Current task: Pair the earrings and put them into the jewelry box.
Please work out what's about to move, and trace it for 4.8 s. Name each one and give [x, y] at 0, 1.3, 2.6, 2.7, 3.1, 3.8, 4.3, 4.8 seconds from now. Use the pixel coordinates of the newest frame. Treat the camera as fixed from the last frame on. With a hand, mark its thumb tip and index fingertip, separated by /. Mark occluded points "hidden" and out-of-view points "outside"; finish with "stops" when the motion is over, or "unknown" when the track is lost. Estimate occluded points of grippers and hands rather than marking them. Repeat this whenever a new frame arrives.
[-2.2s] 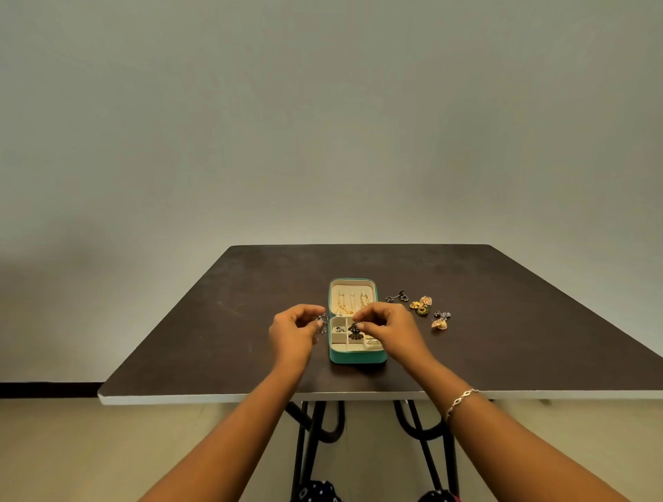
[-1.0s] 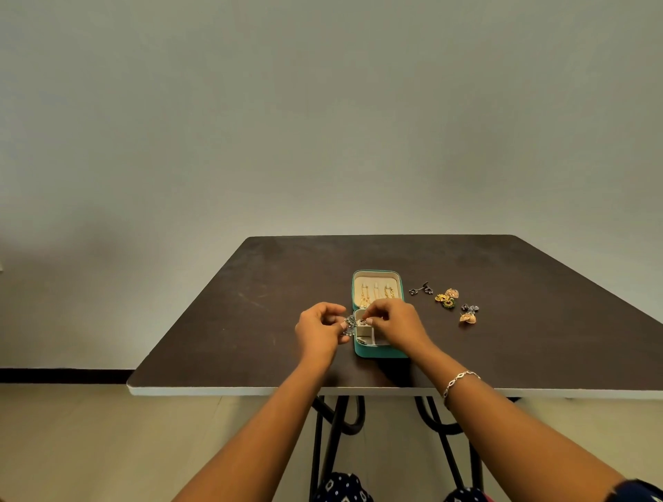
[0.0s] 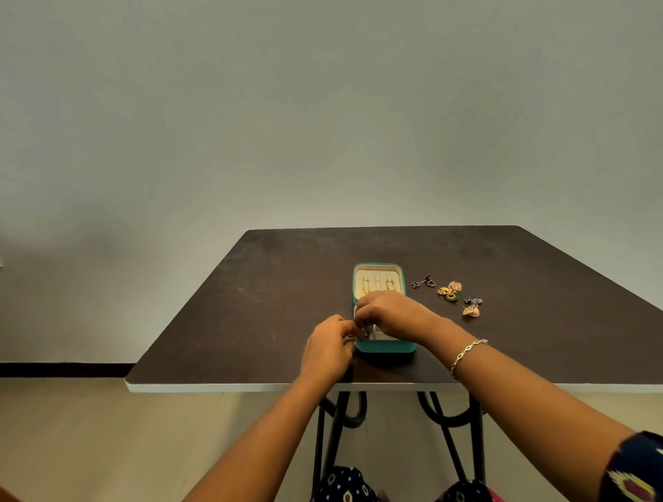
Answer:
rose-gold bell earring: [471, 311] [471, 311] [471, 311] [471, 311] [463, 308] [459, 304] [464, 308] [484, 313]
rose-gold bell earring: [456, 287] [456, 287] [456, 287] [456, 287] [456, 287] [465, 286] [501, 285] [515, 307]
left hand: [355, 334]/[361, 329] [465, 340]/[471, 335] [468, 309]/[462, 295] [475, 313]/[467, 296] [455, 300]/[459, 296] [454, 296]/[458, 291] [458, 301]/[464, 295] [478, 295]/[488, 291]
right hand: [367, 318]/[355, 325] [489, 322]/[493, 318] [480, 297]/[474, 289] [478, 297]/[471, 288] [473, 292]/[455, 280] [465, 289]/[461, 284] [494, 281]/[496, 277] [514, 290]/[506, 291]

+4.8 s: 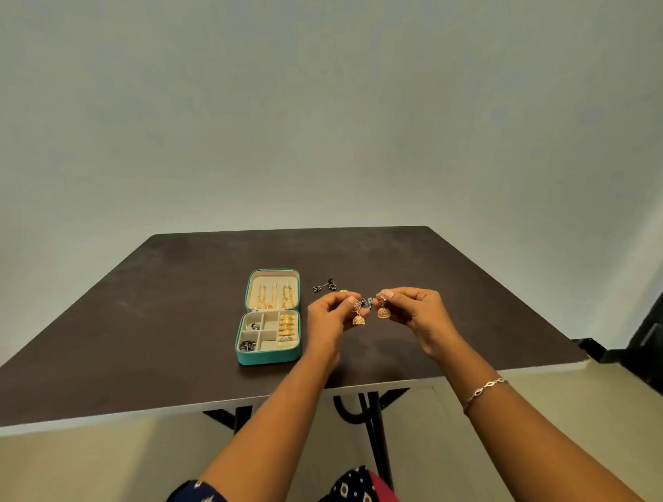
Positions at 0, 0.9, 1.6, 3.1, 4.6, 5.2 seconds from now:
rose-gold bell earring: [358, 318] [244, 320] [218, 320] [262, 335] [269, 342] [267, 344]
rose-gold bell earring: [383, 311] [315, 330] [263, 342] hidden hidden hidden
left hand: [354, 300]/[361, 296] [244, 305]/[248, 297] [216, 304]/[220, 297] [251, 339]/[249, 325] [257, 344]/[260, 328] [257, 344]/[261, 329]
right hand: [384, 294]/[377, 296] [321, 314]/[311, 309] [261, 331]/[257, 328] [266, 325]/[261, 323] [272, 330]/[272, 330] [266, 333]/[264, 330]

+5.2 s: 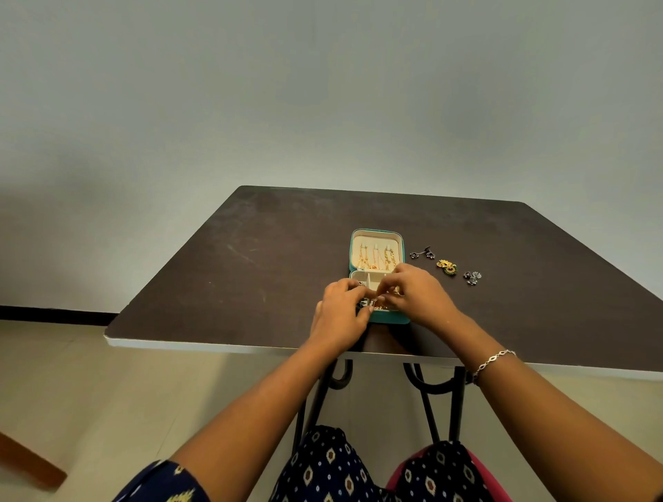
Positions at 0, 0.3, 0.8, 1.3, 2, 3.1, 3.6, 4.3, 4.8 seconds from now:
long silver dangling earring: [472, 277] [472, 277] [472, 277] [472, 277] [472, 277] [486, 278] [486, 278] [491, 289] [499, 298]
long silver dangling earring: [423, 254] [423, 254] [423, 254] [423, 254] [423, 254] [434, 253] hidden hidden [462, 298]
left hand: [372, 302]/[373, 288] [371, 304]/[377, 288] [372, 302]/[372, 283] [434, 353]/[442, 336] [470, 305]/[464, 291] [421, 254]/[433, 247] [419, 258]/[428, 243] [446, 275]/[443, 274] [457, 281]/[462, 288]
right hand: [380, 293]/[375, 290] [386, 292]/[379, 291] [396, 286]/[386, 285] [470, 312]/[467, 293] [488, 278]/[485, 269] [495, 263]/[496, 264] [496, 262]/[496, 263] [499, 281]/[498, 282] [506, 281]/[504, 282]

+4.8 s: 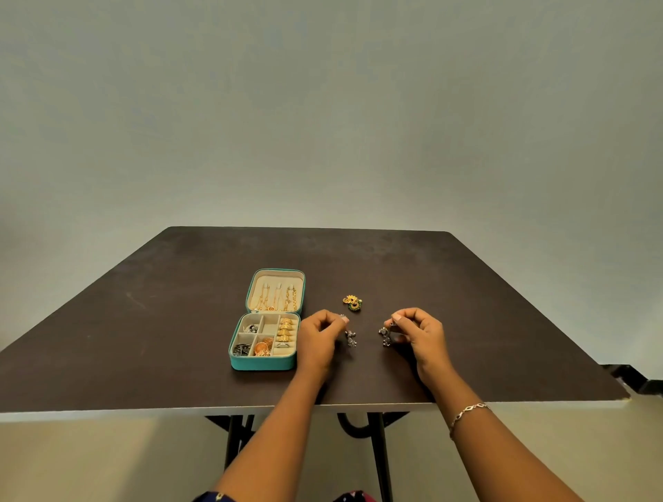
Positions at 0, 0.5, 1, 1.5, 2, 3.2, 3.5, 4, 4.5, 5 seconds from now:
long silver dangling earring: [385, 334] [389, 336] [394, 335] [411, 300] [413, 281] [273, 308] [254, 308] [256, 320] [264, 327] [262, 329]
long silver dangling earring: [350, 336] [342, 340] [341, 337] [341, 335] [361, 314] [224, 297] [201, 294] [210, 299] [214, 306] [212, 334]
left hand: [345, 319]/[348, 327] [346, 318]/[341, 314] [333, 316]/[344, 305] [343, 322]/[348, 311] [358, 288]/[370, 288] [213, 261]/[246, 270] [191, 254]/[226, 267] [207, 263]/[229, 275] [213, 270]/[232, 283] [208, 267]/[241, 282]
right hand: [394, 316]/[390, 317] [397, 309]/[396, 310] [397, 302]/[388, 307] [415, 274]/[409, 273] [449, 223]/[410, 252] [305, 256]/[279, 284] [280, 264]/[259, 287] [263, 294]/[256, 298] [267, 318]/[262, 315] [226, 286]/[222, 281]

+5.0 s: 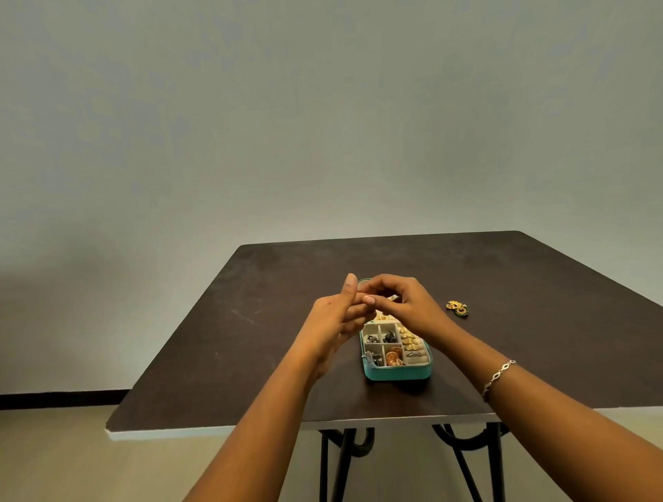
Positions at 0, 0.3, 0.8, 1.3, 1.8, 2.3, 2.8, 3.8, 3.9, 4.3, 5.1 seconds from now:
long silver dangling earring: [364, 344] [359, 374] [364, 359] [368, 344] [372, 330] [369, 328] [375, 329] [390, 335] stops
left hand: [355, 277]/[375, 292] [361, 311]/[382, 318] [330, 302]/[344, 314] [336, 308]/[350, 319] [368, 319]/[371, 320] [364, 314]/[370, 320] [360, 315]/[366, 313] [357, 335]/[363, 335] [356, 334]/[363, 334] [372, 305]/[381, 312] [447, 306]/[450, 300]
right hand: [363, 296]/[357, 291] [369, 321]/[362, 315] [351, 369]/[344, 360] [353, 350]/[345, 349] [368, 311]/[364, 308] [369, 315]/[366, 311] [373, 314]/[372, 309] [388, 326]/[388, 322] [391, 324]/[390, 320] [484, 309]/[483, 307] [462, 311]/[461, 304]

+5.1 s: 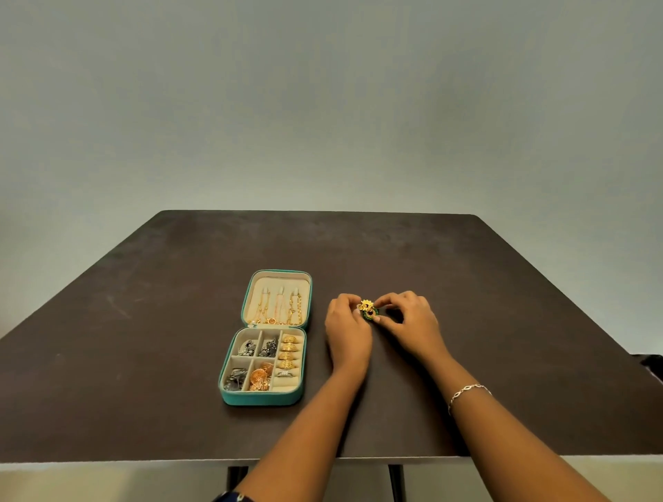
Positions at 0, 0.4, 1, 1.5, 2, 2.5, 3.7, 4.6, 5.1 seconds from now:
gold and green earring: [371, 312] [378, 311] [379, 311] [367, 307] [363, 308] [396, 326] [324, 348] [232, 347] [229, 350]
gold and green earring: [365, 306] [372, 311] [373, 310] [362, 315] [353, 308] [363, 308] [228, 335] [196, 338] [211, 341]
left hand: [352, 310]/[358, 301] [368, 309]/[373, 304] [379, 311]/[379, 301] [360, 312]/[359, 298] [350, 305]/[353, 295] [357, 304]/[363, 294] [227, 326]/[230, 315] [192, 328]/[194, 320] [204, 335]/[200, 310]
right hand: [371, 315]/[373, 305] [376, 319]/[379, 314] [378, 314]/[379, 310] [378, 307]/[376, 302] [364, 308]/[358, 305] [398, 319]/[386, 312] [355, 310]/[325, 324] [242, 336]/[239, 330] [215, 310]/[209, 306]

